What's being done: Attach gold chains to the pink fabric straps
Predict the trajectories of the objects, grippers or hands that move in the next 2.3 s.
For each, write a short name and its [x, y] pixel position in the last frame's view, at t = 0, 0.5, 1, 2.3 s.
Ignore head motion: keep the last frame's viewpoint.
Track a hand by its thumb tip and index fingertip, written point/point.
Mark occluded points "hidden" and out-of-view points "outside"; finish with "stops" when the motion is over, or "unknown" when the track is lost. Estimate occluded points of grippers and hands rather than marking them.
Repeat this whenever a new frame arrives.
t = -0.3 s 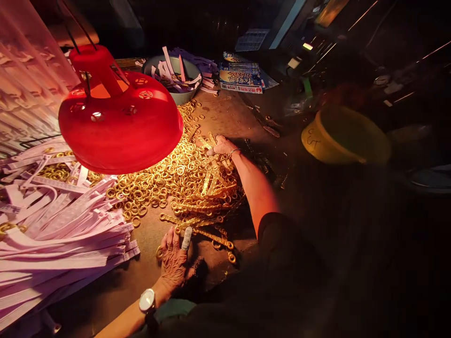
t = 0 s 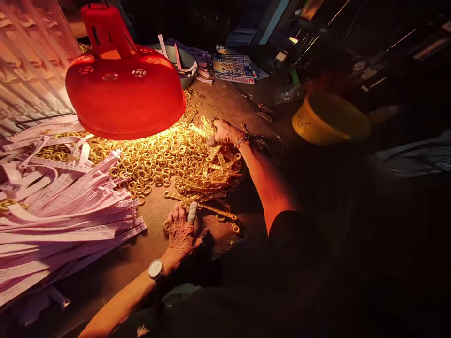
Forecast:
bunch of gold chains: [217, 169] [206, 178] stops
left hand: [202, 227]/[193, 204] [202, 226]/[191, 203] [189, 247]/[190, 229] [178, 247]/[175, 223]
right hand: [210, 144]/[211, 133] [201, 175]/[201, 162] unknown

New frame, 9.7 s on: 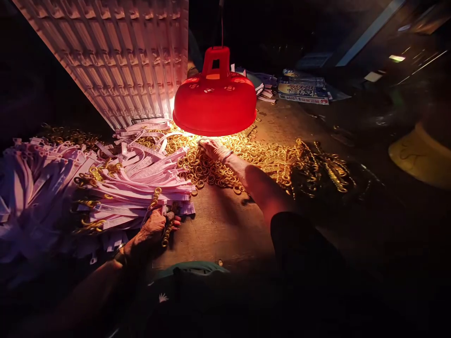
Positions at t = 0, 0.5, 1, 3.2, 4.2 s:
pink fabric strap with gold clasp: hidden [148, 214] [153, 224] [153, 223] [158, 223]
short gold chain: hidden [178, 215] [198, 214] [201, 219] [201, 209]

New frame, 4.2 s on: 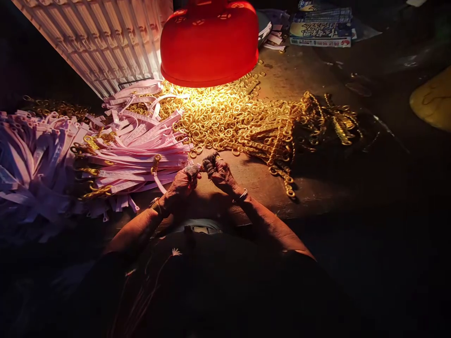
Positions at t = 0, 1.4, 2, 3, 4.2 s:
pink fabric strap with gold clasp: [159, 184] [162, 191] [160, 210] [183, 201] [165, 204]
short gold chain: [200, 169] [200, 205] [187, 238] [247, 201] [238, 193]
left hand: [202, 163]/[199, 168] [205, 203]/[198, 206] [204, 216]/[195, 218] [157, 201]/[155, 202] [169, 138]/[171, 132]

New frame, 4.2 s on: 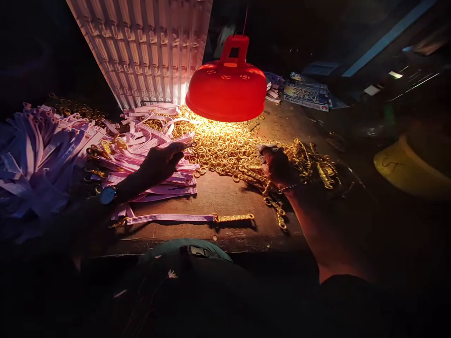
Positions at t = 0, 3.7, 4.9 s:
pink fabric strap with gold clasp: [176, 142] [163, 190] hidden
short gold chain: [264, 167] [204, 184] hidden
left hand: [185, 157]/[187, 151] [208, 180]/[204, 182] unknown
right hand: [261, 158]/[256, 152] [202, 178]/[203, 181] [228, 158]/[224, 167]

